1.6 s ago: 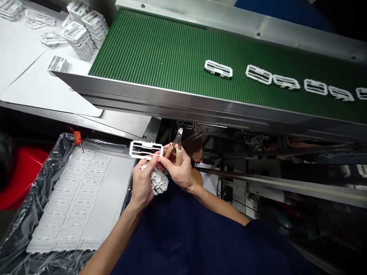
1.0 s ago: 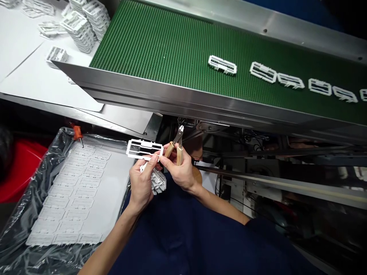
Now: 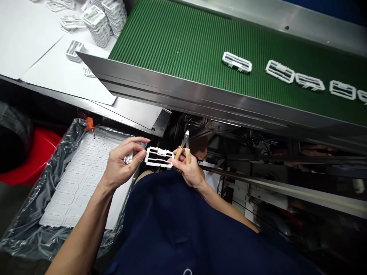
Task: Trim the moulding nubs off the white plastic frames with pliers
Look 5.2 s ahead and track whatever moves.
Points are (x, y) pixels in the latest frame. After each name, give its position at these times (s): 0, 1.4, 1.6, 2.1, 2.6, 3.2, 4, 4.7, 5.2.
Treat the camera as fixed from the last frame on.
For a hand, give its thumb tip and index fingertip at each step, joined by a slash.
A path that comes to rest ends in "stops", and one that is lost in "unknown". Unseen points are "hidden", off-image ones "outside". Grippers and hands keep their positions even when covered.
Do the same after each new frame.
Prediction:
wooden-handled cutting pliers: (184, 148) (180, 173) (179, 171) (172, 163) (181, 157) (177, 157) (184, 166) (184, 167) (178, 152)
white plastic frame: (159, 157) (162, 184) (162, 184) (164, 179) (168, 174) (166, 175) (162, 177) (163, 178) (168, 170)
stack of white plastic frames: (130, 159) (149, 172) (150, 172) (151, 174) (155, 176) (155, 177) (150, 177) (151, 177) (155, 173)
left hand: (147, 152)/(146, 155) (164, 174)/(160, 180) (164, 172)/(161, 178) (166, 168)/(166, 173) (165, 160)/(172, 160) (165, 163)/(172, 162) (164, 163)/(161, 167) (165, 165)/(162, 169) (168, 157)/(166, 160)
right hand: (171, 161)/(175, 154) (189, 171)/(185, 168) (188, 169)/(184, 168) (166, 180)/(168, 168) (168, 170)/(175, 164) (163, 168)/(173, 160) (187, 170)/(185, 162) (191, 169)/(187, 166) (171, 162)/(175, 157)

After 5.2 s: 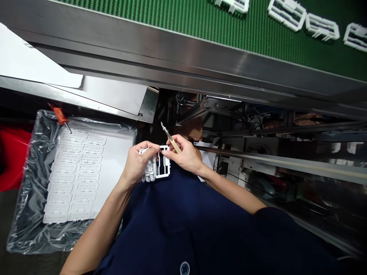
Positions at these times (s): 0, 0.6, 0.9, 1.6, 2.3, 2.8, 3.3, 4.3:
wooden-handled cutting pliers: (171, 140) (193, 128) (195, 127) (192, 133) (182, 139) (188, 129) (162, 146) (121, 130)
white plastic frame: (162, 161) (204, 141) (206, 138) (200, 139) (188, 151) (184, 150) (156, 155) hidden
stack of white plastic frames: (149, 167) (168, 177) (167, 175) (157, 166) (152, 158) (152, 161) (155, 164) (111, 144)
left hand: (161, 147)/(158, 150) (189, 154)/(186, 163) (184, 150)/(185, 155) (162, 141)/(169, 145) (177, 142)/(173, 146) (158, 137)/(165, 136) (155, 137)/(158, 138) (106, 143)/(101, 138)
right hand: (165, 152)/(169, 145) (189, 130)/(187, 134) (191, 131)/(190, 131) (185, 135)/(186, 130) (180, 142)/(172, 148) (183, 139)/(178, 140) (150, 157)/(159, 142) (104, 137)/(114, 131)

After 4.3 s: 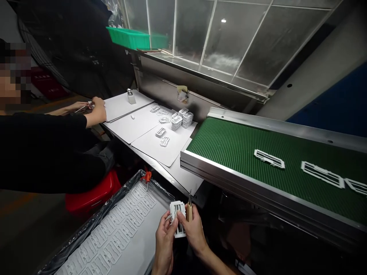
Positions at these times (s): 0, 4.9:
wooden-handled cutting pliers: (189, 209) (185, 168)
stack of white plastic frames: (178, 218) (147, 130)
right hand: (179, 211)/(182, 207) (142, 207)/(149, 196)

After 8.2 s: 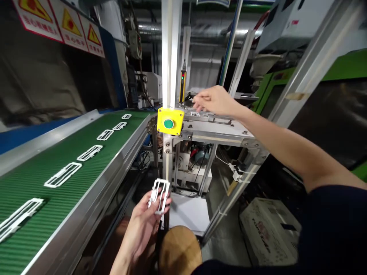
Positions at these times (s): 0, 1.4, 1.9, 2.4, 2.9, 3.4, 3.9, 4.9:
right hand: (195, 105)/(194, 115) (197, 107)/(192, 106) (177, 150)/(166, 139) (154, 206)/(138, 200) (128, 269)/outside unknown

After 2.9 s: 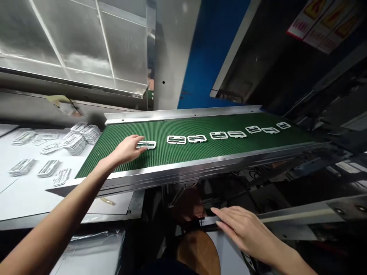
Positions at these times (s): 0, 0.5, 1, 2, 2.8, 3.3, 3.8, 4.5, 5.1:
wooden-handled cutting pliers: (106, 201) (106, 201) (106, 201) (106, 201) (106, 201) (106, 201) (115, 220) (140, 271) (143, 273)
white plastic frame: (146, 144) (143, 136) outside (134, 246) outside outside outside outside outside
left hand: (148, 148)/(146, 142) (146, 139)/(142, 141) (35, 271)/(55, 258) (133, 239)/(134, 237) (120, 269)/outside outside outside outside outside

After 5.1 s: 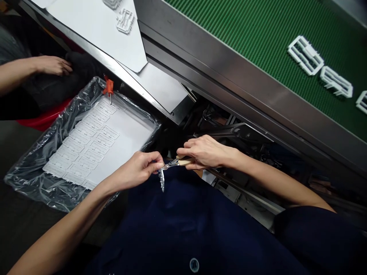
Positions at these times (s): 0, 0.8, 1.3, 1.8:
wooden-handled cutting pliers: (180, 161) (188, 157) (185, 163) (188, 150)
white plastic frame: (162, 179) (157, 170) (156, 176) (154, 172)
left hand: (164, 163)/(160, 170) (155, 148)/(172, 154) (156, 154)/(173, 159) (153, 152)/(170, 154)
right hand: (186, 166)/(182, 156) (192, 164)/(190, 154) (190, 168)/(187, 159) (185, 156)/(189, 154)

